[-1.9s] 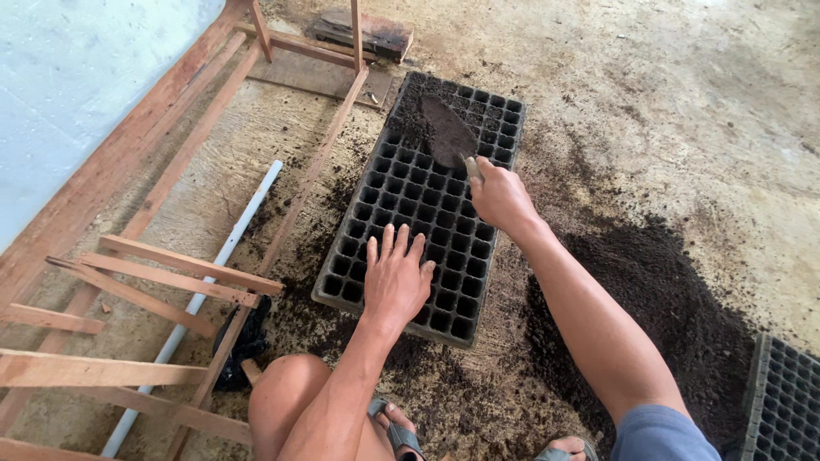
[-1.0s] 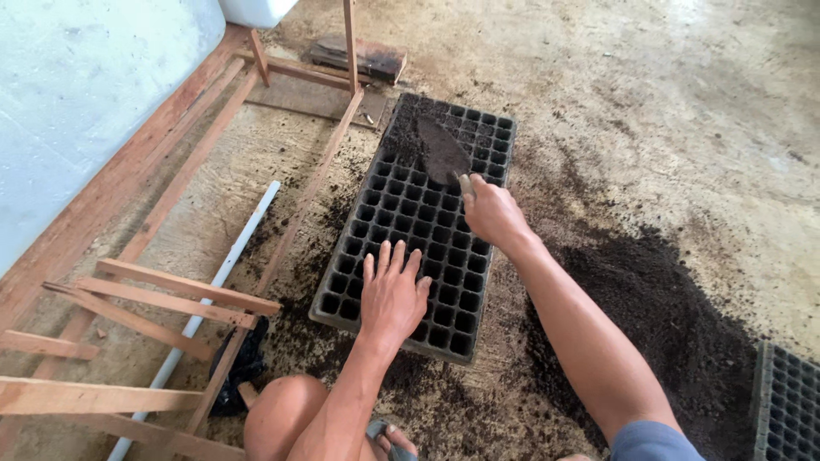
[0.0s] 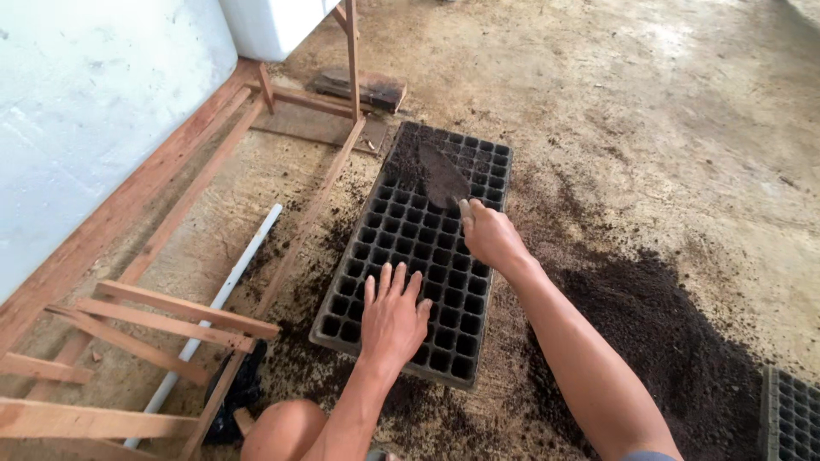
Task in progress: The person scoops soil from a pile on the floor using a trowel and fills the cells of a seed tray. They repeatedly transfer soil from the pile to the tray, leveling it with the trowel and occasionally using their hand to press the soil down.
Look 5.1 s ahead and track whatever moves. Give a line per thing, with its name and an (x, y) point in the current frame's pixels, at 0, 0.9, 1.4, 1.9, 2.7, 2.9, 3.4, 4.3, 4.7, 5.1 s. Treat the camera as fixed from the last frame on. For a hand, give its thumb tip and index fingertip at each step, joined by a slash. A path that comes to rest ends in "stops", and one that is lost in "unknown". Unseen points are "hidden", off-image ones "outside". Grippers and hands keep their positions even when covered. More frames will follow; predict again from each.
metal trowel with pale handle: (446, 183) (447, 185) (446, 185) (446, 184) (443, 176) (443, 168) (412, 190) (449, 156) (458, 139) (425, 174)
right hand: (460, 218)/(465, 206) (459, 221)/(464, 207) (460, 220)/(464, 208) (459, 221)/(462, 208) (462, 212)/(462, 192) (456, 205)/(457, 185) (452, 221)/(443, 199) (468, 187)/(466, 170) (468, 170)/(468, 153) (466, 188)/(459, 176)

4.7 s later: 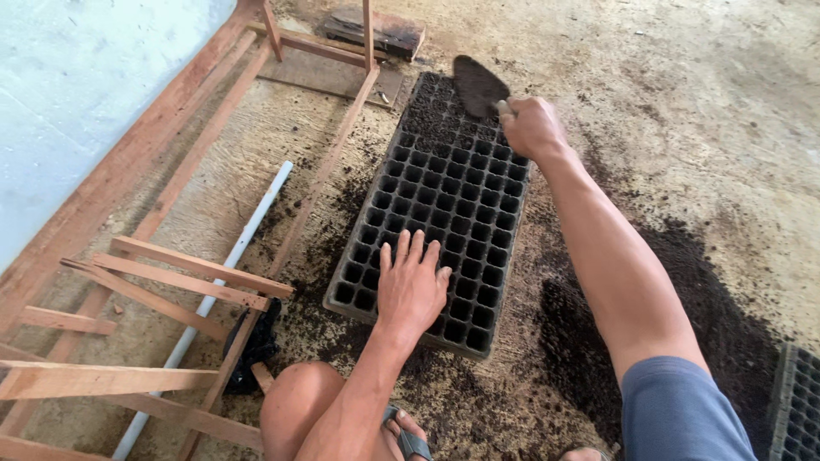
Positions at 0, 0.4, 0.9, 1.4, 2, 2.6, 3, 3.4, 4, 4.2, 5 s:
metal trowel with pale handle: (484, 92) (447, 131) (441, 125) (469, 137) (452, 149) (447, 176) (507, 127) (559, 141) (602, 210) (640, 217) (676, 359)
left hand: (448, 272)/(435, 245) (447, 271)/(435, 245) (446, 269)/(435, 245) (450, 276)/(433, 245) (467, 292)/(450, 260) (480, 303)/(458, 265) (476, 302)/(457, 264) (473, 301)/(457, 261) (465, 294)/(455, 260) (471, 284)/(461, 255) (467, 283)/(459, 246)
right hand: (494, 127)/(495, 108) (491, 149)/(484, 134) (483, 152)/(472, 134) (493, 175)/(486, 151) (478, 189)/(474, 166) (483, 212)/(475, 189) (516, 161)/(512, 149) (562, 174)/(566, 156) (610, 261)/(614, 252) (626, 280)/(634, 269) (660, 393)/(651, 395)

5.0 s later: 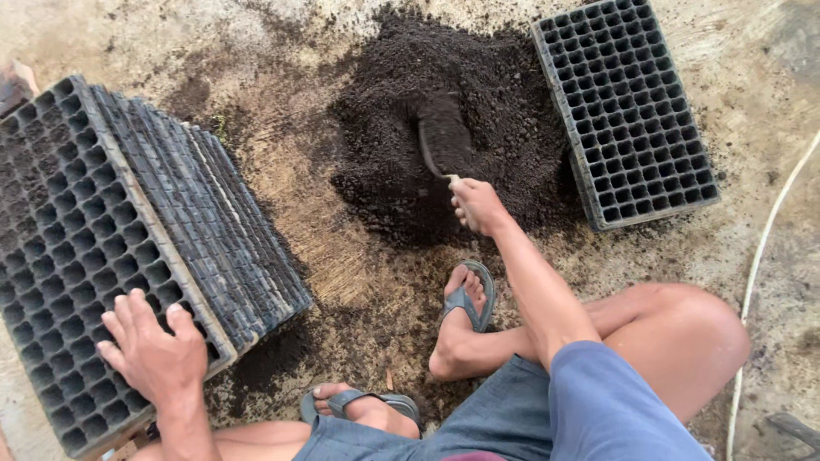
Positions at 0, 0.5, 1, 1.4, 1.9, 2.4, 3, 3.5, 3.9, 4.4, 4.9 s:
metal trowel with pale handle: (441, 149) (528, 150) (462, 163) (461, 149) (383, 122) (201, 143) (2, 187) (7, 151) (38, 158) (27, 118) (22, 91)
left hand: (174, 313)/(133, 294) (173, 315)/(134, 297) (176, 312)/(138, 294) (178, 314)/(140, 296) (184, 314)/(145, 299) (185, 313)/(147, 297) (188, 314)/(149, 298) stops
right hand: (453, 186)/(451, 193) (508, 187)/(519, 189) (456, 189)/(462, 193) (463, 182)/(465, 186) (397, 161)/(405, 159) (234, 176)/(249, 169) (44, 205)/(54, 214) (107, 192)/(84, 162) (112, 177)/(98, 153) (100, 138)/(84, 115) (88, 131)/(83, 104)

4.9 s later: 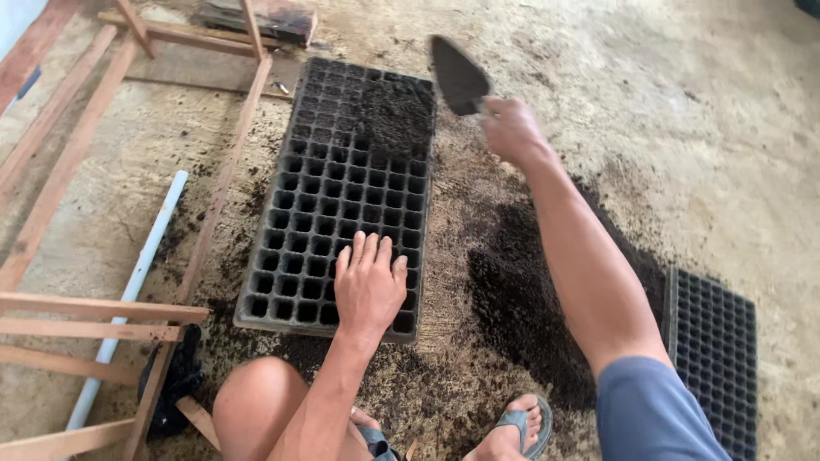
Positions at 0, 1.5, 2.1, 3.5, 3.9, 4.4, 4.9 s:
metal trowel with pale handle: (464, 83) (455, 101) (422, 94) (396, 138) (427, 88) (456, 66) (444, 117)
left hand: (403, 258)/(387, 237) (405, 259)/(389, 238) (410, 259)/(391, 239) (410, 276)/(392, 240) stops
right hand: (473, 128)/(473, 110) (467, 142)/(465, 143) (426, 136)/(433, 145) (445, 173)/(427, 154) (464, 124)/(451, 109) (475, 103)/(471, 89) (485, 142)/(477, 129)

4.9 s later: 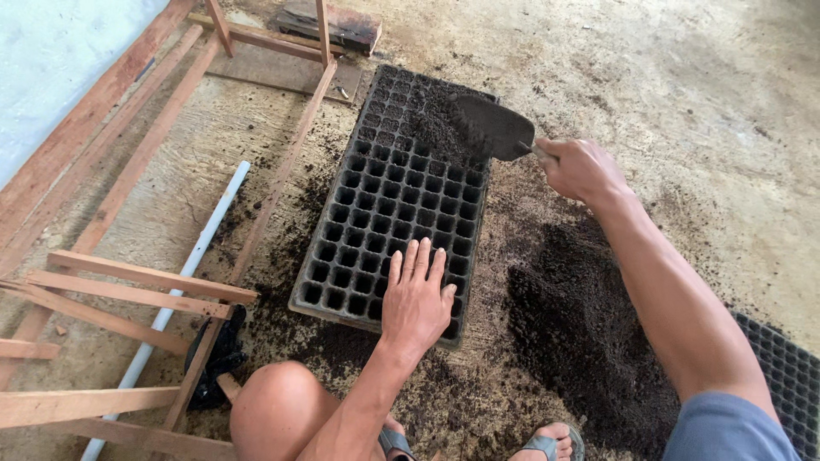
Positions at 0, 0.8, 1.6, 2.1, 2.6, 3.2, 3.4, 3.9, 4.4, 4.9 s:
metal trowel with pale handle: (504, 132) (491, 131) (454, 109) (508, 132) (476, 115) (501, 158) (471, 177) (401, 139) (407, 82) (406, 136)
left hand: (454, 290)/(441, 251) (457, 290)/(442, 253) (454, 276)/(439, 252) (457, 296)/(438, 263) (455, 295)/(433, 265) (453, 298)/(429, 265) (452, 296)/(429, 264) (460, 299)/(434, 265) (458, 304)/(434, 269) (449, 309)/(430, 276)
right hand: (544, 160)/(536, 147) (530, 148)/(531, 140) (502, 120)/(502, 122) (524, 183)/(533, 178) (490, 168)/(503, 159) (511, 209)/(513, 181) (484, 242)/(493, 214) (420, 195)/(422, 171) (443, 118)/(443, 105) (469, 150)/(456, 132)

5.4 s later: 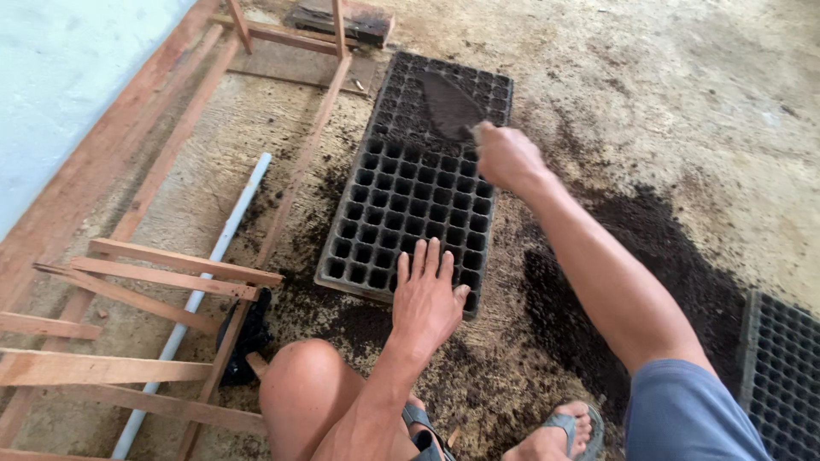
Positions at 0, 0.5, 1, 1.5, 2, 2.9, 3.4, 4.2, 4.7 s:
metal trowel with pale handle: (456, 111) (458, 152) (421, 120) (421, 99) (511, 99) (517, 114) (523, 152) (523, 163) (511, 185)
left hand: (469, 290)/(448, 257) (469, 292)/(448, 259) (475, 293)/(448, 260) (474, 293)/(450, 262) (469, 293)/(454, 259) (485, 296)/(466, 263) (480, 296)/(466, 259) (475, 292)/(465, 260) (471, 288)/(462, 258)
right hand: (477, 159)/(477, 146) (486, 216)/(485, 187) (439, 167)/(438, 137) (458, 134)/(446, 111) (537, 140)/(531, 117) (542, 157)/(538, 135) (549, 210)/(550, 182) (547, 226)/(550, 199) (542, 243)/(543, 218)

